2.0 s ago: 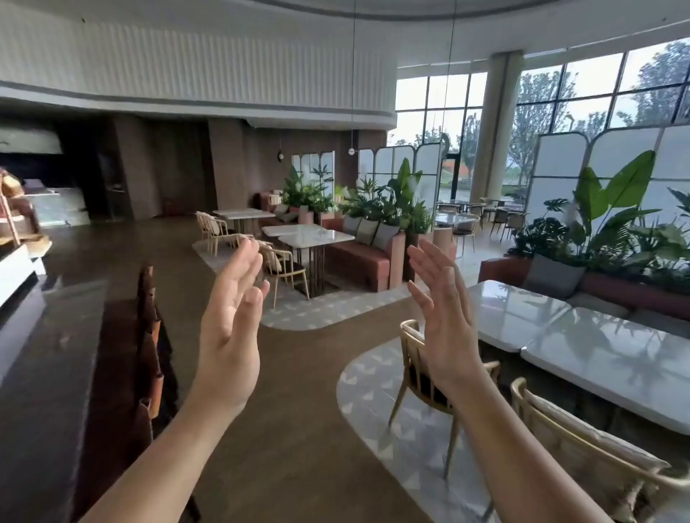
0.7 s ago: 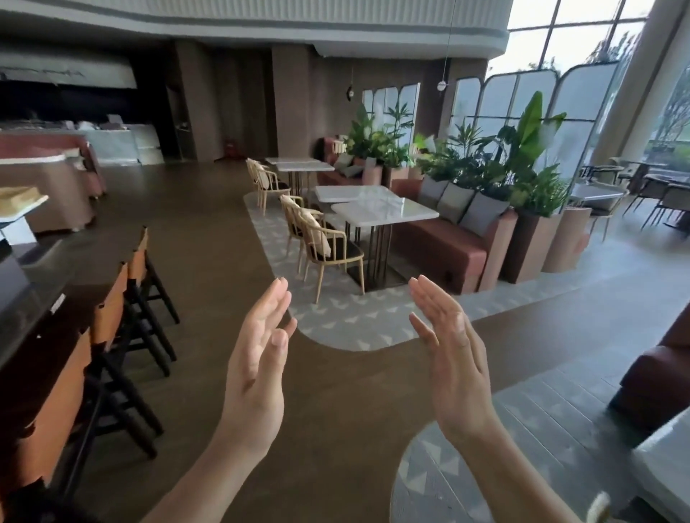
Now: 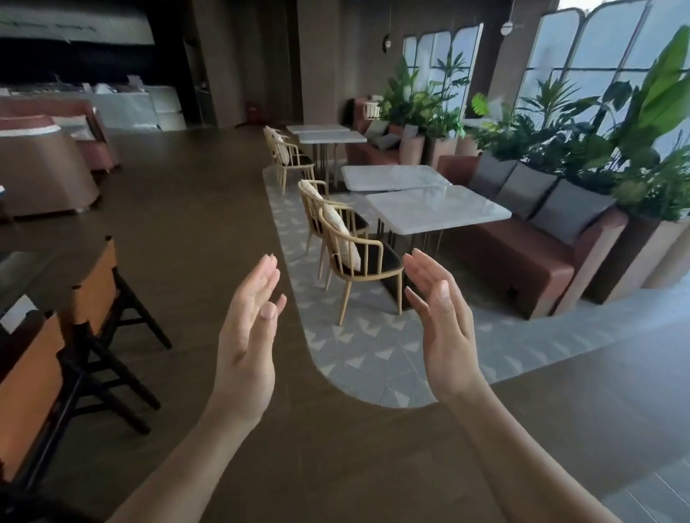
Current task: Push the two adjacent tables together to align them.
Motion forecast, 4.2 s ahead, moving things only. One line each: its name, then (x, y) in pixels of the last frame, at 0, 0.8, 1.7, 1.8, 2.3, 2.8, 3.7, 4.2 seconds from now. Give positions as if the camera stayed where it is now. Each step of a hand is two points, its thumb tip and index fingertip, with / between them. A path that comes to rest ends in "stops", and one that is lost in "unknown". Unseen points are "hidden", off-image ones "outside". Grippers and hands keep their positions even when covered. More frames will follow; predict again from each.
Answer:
left hand: (271, 298)/(270, 254) (251, 140)/(254, 133) (261, 107)/(264, 104) (264, 104)/(268, 102) (294, 101)/(298, 100) (322, 104)/(328, 104) (371, 109)/(376, 109) (367, 115)/(370, 117)
right hand: (438, 274)/(411, 246) (304, 135)/(305, 133) (289, 109)/(292, 109) (290, 107)/(293, 108) (313, 104)/(318, 106) (333, 110)/(338, 111) (359, 108)/(365, 113) (356, 112)/(356, 115)

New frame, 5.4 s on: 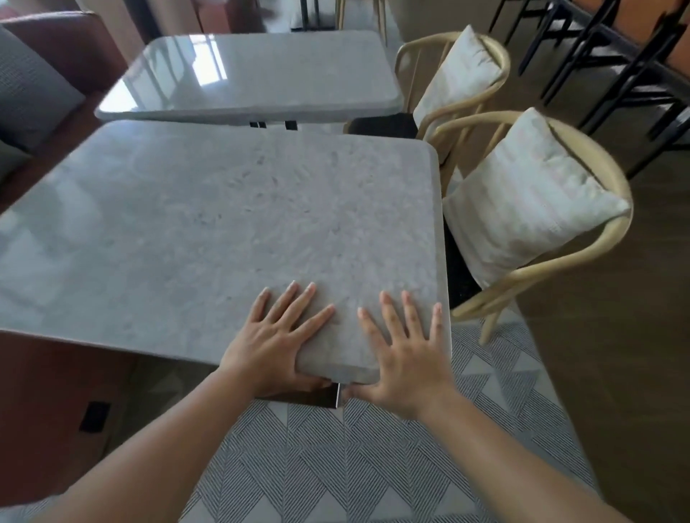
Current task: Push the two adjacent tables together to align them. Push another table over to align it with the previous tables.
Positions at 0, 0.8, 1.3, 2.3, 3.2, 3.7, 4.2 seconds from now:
left hand: (333, 384)/(331, 302) (370, 340)/(358, 270) (395, 313)/(374, 252) (408, 295)/(390, 237) unknown
right hand: (339, 390)/(364, 304) (374, 340)/(387, 271) (397, 314)/(400, 248) (414, 283)/(415, 234) unknown

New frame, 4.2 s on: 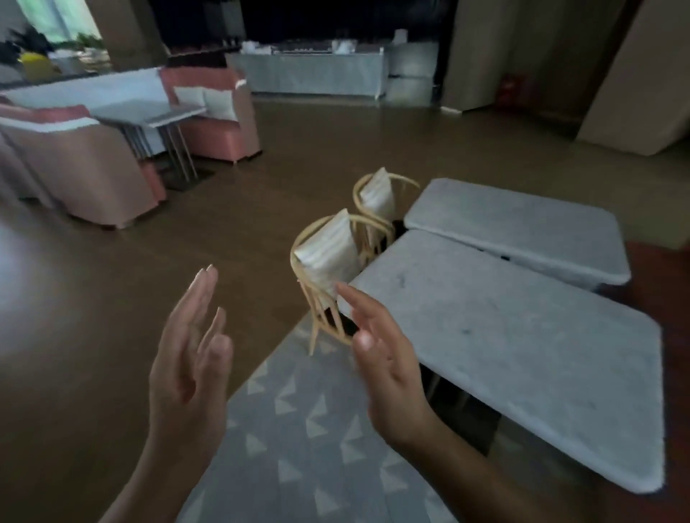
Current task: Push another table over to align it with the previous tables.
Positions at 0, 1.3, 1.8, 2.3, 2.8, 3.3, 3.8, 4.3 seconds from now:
grey marble-top table: (507, 334) (507, 334) (498, 323) (498, 329) (505, 324) (499, 322) (490, 318) (490, 318)
left hand: (222, 327)/(210, 272) outside/(658, 337) (575, 452)/(582, 395) (570, 450)/(569, 401) (612, 441)/(601, 390) (629, 432)/(612, 384) (636, 370)/(610, 343) (581, 254)/(542, 231)
right hand: (357, 318)/(339, 281) outside (580, 437)/(594, 410) (575, 454)/(589, 412) (613, 441)/(620, 399) (623, 434)/(626, 398) (664, 392)/(668, 368) (675, 260)/(641, 245)

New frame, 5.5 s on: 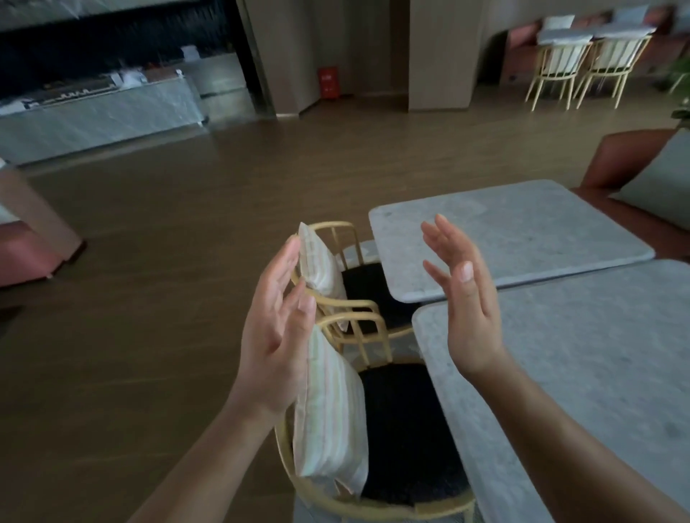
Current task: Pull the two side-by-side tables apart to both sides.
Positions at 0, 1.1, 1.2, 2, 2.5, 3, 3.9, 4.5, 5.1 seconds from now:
grey marble-top table: (582, 377) (582, 377) (582, 377) (582, 377) (594, 388) (582, 384) (559, 377) (545, 369) (545, 364)
grey marble-top table: (512, 235) (512, 235) (512, 235) (512, 235) (469, 237) stops
left hand: (314, 287)/(295, 238) (251, 187)/(287, 180) (261, 176)/(297, 171) (372, 228)/(393, 236) (402, 277)/(402, 281) (402, 277)/(403, 281) (402, 279)/(400, 284) (402, 280)/(400, 284) (385, 301)/(391, 302)
right hand: (458, 252)/(436, 215) (288, 205)/(324, 200) (300, 196)/(331, 193) (414, 313)/(418, 340) (441, 340)/(446, 352) (439, 337)/(444, 351) (424, 336)/(428, 345) (417, 334)/(420, 343) (396, 339)/(403, 355)

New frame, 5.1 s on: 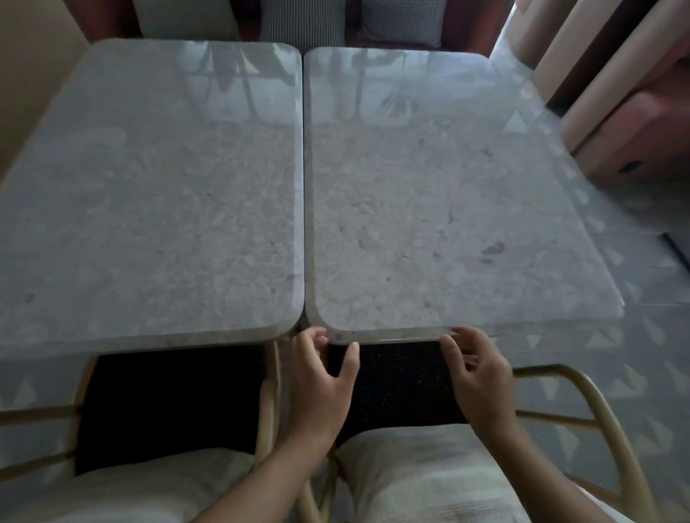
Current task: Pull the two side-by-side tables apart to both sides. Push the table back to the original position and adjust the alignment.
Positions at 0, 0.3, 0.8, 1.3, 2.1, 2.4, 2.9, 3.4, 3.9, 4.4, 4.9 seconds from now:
grey marble-top table: (437, 178) (437, 178) (462, 186) (468, 193) (532, 168) (532, 168) (532, 168) (460, 167) (457, 172) (466, 178) (601, 185)
left hand: (354, 345)/(328, 336) (434, 346)/(406, 281) (431, 344)/(402, 290) (428, 339)/(400, 287) (450, 334)/(427, 273) (572, 401)/(524, 323) (429, 364)/(361, 353) (367, 300)/(348, 312) (371, 309)/(358, 311) (374, 316)/(359, 319) (559, 319)/(469, 277)
right hand: (442, 335)/(444, 334) (496, 341)/(498, 285) (492, 342)/(488, 289) (489, 337)/(485, 288) (517, 306)/(512, 262) (615, 355)/(603, 297) (637, 342)/(597, 331) (508, 290)/(500, 301) (508, 296)/(497, 302) (508, 304)/(498, 309) outside/(659, 298)

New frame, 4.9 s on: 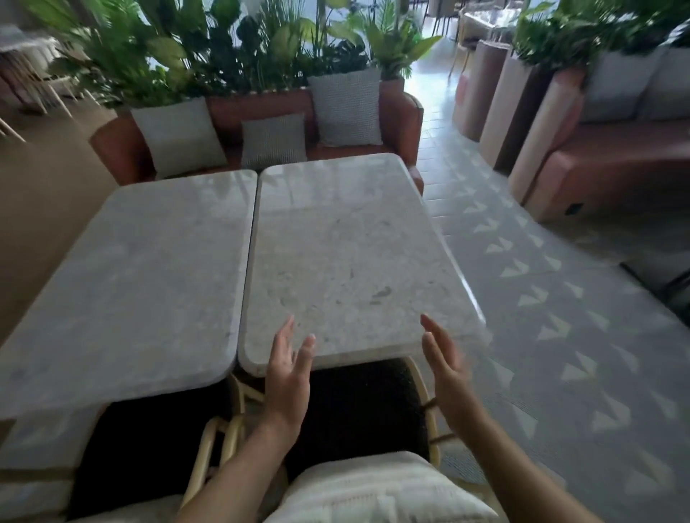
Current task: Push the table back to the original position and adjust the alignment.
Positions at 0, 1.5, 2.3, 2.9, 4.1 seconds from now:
left hand: (316, 330)/(294, 314) outside outside outside outside
right hand: (418, 331)/(417, 315) outside outside outside outside

